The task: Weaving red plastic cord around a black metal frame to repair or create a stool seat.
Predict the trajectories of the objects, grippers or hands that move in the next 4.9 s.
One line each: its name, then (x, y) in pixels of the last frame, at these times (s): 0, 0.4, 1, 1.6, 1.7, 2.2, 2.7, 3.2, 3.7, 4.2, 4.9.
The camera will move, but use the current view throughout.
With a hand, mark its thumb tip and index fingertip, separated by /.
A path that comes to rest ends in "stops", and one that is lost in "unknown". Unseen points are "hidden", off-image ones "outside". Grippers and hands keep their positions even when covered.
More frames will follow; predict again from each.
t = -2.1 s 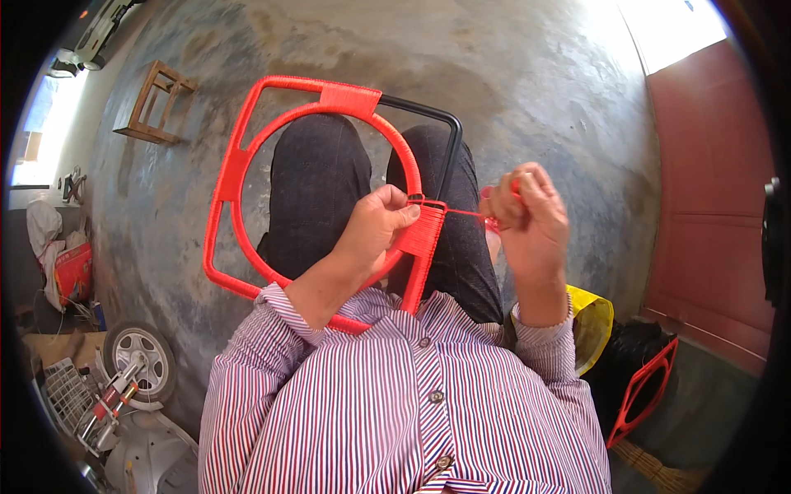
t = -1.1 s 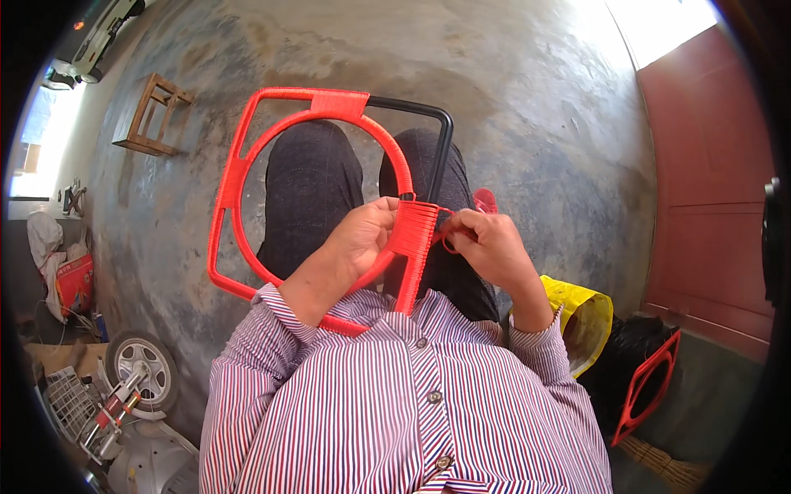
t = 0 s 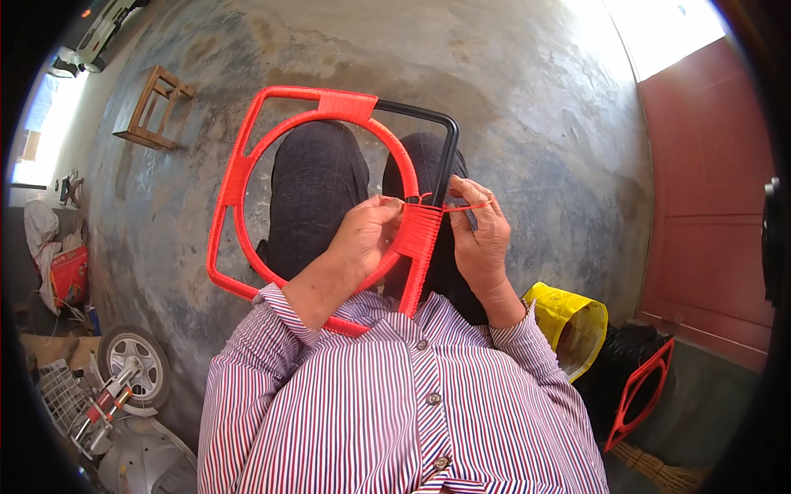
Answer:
red plastic cord: (467, 205) (432, 190) (440, 196) (453, 194) (454, 197) (459, 203) (472, 216) (452, 182) (449, 199) (480, 232) (460, 219)
left hand: (401, 198)/(404, 200) (388, 188)/(394, 196) (380, 185)/(393, 194) (391, 187)/(413, 190) (395, 188)/(410, 191) (404, 196)/(418, 196) (410, 198)/(426, 197) (407, 197)/(422, 197) (407, 202)/(423, 197) (401, 197)/(409, 195) (385, 192)/(394, 195)
right hand: (458, 202)/(457, 180) (421, 196)/(416, 173) (437, 204)/(440, 199) (495, 163)/(485, 168) (490, 163)/(481, 168) (488, 165)/(483, 173) (491, 183)/(489, 189) (446, 194)/(447, 199) (446, 209)/(451, 211) (506, 194)/(499, 198) (540, 239)/(538, 240)

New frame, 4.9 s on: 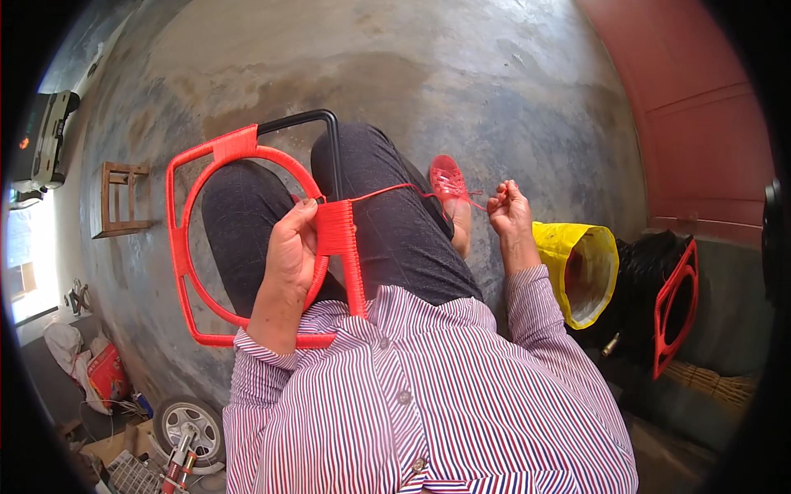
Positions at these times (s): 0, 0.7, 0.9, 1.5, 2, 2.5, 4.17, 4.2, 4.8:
black metal stool frame wrapped in red cord: (262, 231) (261, 230) (262, 231) (259, 240) (253, 244) (251, 245) (256, 240) (258, 239) (264, 236)
red plastic cord: (420, 190) (421, 187) (417, 186) (383, 189) (384, 192) (441, 159) (348, 169) (347, 167) (373, 183)
left hand: (309, 203)/(320, 201) (307, 204)/(317, 200) (308, 203)/(316, 197) (312, 207)/(306, 189) (333, 213)/(330, 200) (340, 207)/(335, 199) (300, 195)/(309, 189) (303, 196)/(311, 190) (320, 202)/(331, 192)
right hand: (511, 180)/(509, 182) (488, 172)/(482, 177) (469, 169)/(465, 176) (389, 187)/(386, 152) (401, 186)/(392, 179) (547, 98)/(543, 100) (386, 167)/(380, 162) (383, 165)/(378, 156) (407, 171)/(404, 174)

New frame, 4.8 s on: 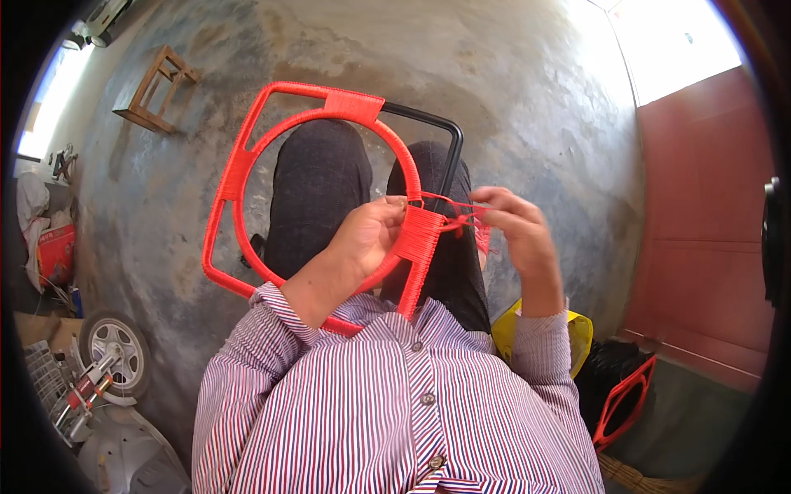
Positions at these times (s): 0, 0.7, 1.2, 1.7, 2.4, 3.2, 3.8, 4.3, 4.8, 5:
red plastic cord: (460, 210) (512, 234) (465, 207) (453, 212) (440, 215) (467, 224) (500, 230) (513, 223) (479, 204) (479, 203)
left hand: (402, 202)/(414, 198) (409, 205)/(416, 200) (421, 222)/(420, 216) (416, 218)/(414, 216) (420, 220)/(416, 217) (420, 218)/(417, 217) (414, 210)/(416, 203) (410, 215)/(414, 202) (414, 221)/(412, 216) (418, 213)/(416, 211)
right hand: (494, 215)/(489, 216) (566, 209)/(566, 218) (497, 208)/(499, 189) (474, 195)/(473, 195) (455, 223)/(456, 212) (503, 229)/(502, 223) (562, 234)/(566, 224) (586, 224)/(588, 211) (510, 217)/(509, 211) (506, 195)/(507, 188)

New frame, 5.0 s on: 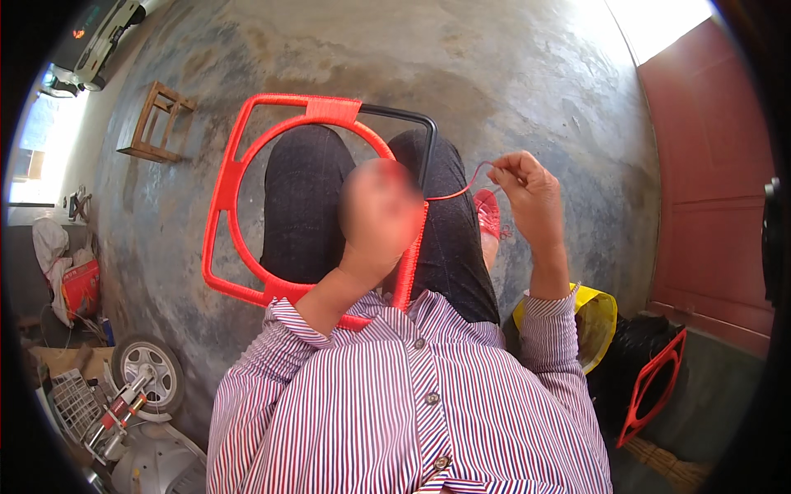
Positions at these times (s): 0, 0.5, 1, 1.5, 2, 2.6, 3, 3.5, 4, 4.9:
red plastic cord: (470, 185) (414, 181) (425, 206) (432, 206) (434, 205) (427, 203) (437, 204) (427, 202) (433, 203) (424, 191)
left hand: (406, 204)/(403, 202) (406, 199)/(402, 195) (407, 199)/(412, 187) (418, 217)/(421, 204) (416, 213)/(416, 206) (423, 219)/(423, 198) (420, 211)/(419, 206) (421, 205)/(420, 195) (420, 208)/(420, 202) (413, 202)/(409, 201)
right hand: (497, 172)/(497, 166) (426, 212)/(415, 195) (433, 224)/(421, 186) (436, 217)/(427, 180) (435, 209)/(430, 175) (433, 206)/(430, 185) (451, 200)/(449, 179) (436, 196)/(439, 191) (450, 200)/(450, 191) (434, 221)/(431, 204)

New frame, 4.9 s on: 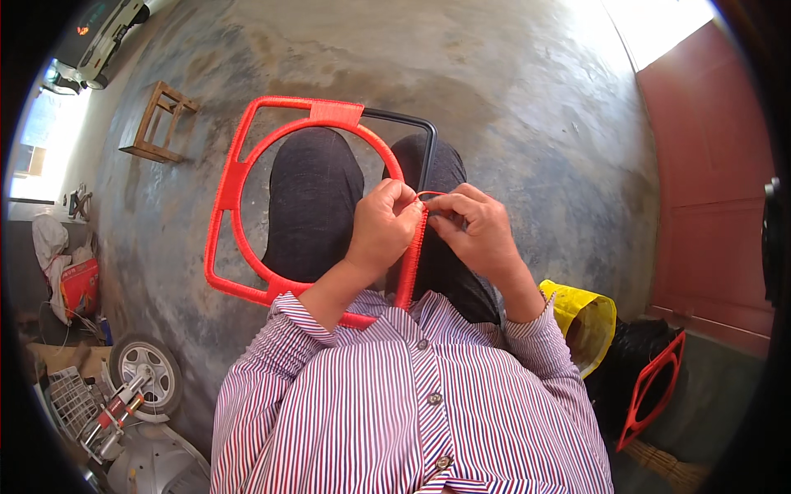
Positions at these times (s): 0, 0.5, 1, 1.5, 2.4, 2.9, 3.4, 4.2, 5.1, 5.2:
red plastic cord: (428, 194) (425, 191) (439, 191) (498, 182) (446, 186) (452, 192) (455, 207) (455, 218) (436, 180) (458, 165)
left hand: (416, 204)/(412, 204) (421, 202)/(418, 206) (411, 191)/(411, 196) (393, 193)/(390, 180) (389, 196)/(412, 199) (388, 206)/(409, 199) (392, 201)/(412, 198) (394, 205)/(409, 200) (390, 198)/(394, 204) (387, 196)/(393, 197)
right hand: (437, 223)/(434, 206) (430, 216)/(431, 209) (446, 190)/(441, 194) (620, 156)/(612, 137) (446, 195)/(448, 218) (445, 204)/(448, 226) (457, 207)/(458, 230) (465, 211)/(468, 233) (460, 188)/(451, 200) (482, 181)/(470, 194)

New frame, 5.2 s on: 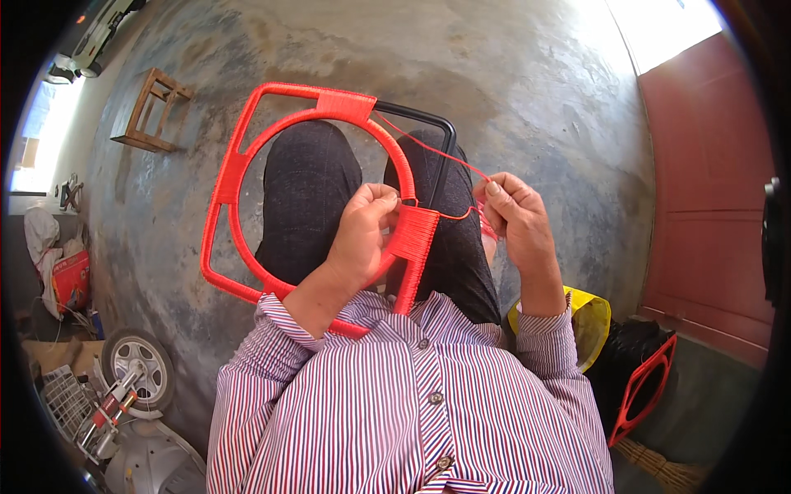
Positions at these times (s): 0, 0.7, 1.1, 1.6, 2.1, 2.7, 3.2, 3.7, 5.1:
red plastic cord: (467, 167) (450, 206) (463, 212) (427, 198) (415, 188) (490, 200) (501, 240) (467, 226) (489, 223)
left hand: (391, 195)/(398, 196) (425, 216)/(433, 202) (408, 203)/(408, 201) (368, 185)/(386, 200) (381, 189)/(397, 199) (382, 180)/(413, 189) (402, 200)/(416, 196) (395, 189)/(400, 194) (404, 196)/(419, 192)
right hand: (492, 184)/(477, 197) (423, 222)/(440, 225) (435, 219)/(443, 209) (430, 209)/(433, 195) (419, 213)/(423, 208) (569, 184)/(560, 183) (543, 212)/(538, 221) (466, 171)/(463, 178) (544, 231)/(533, 233)

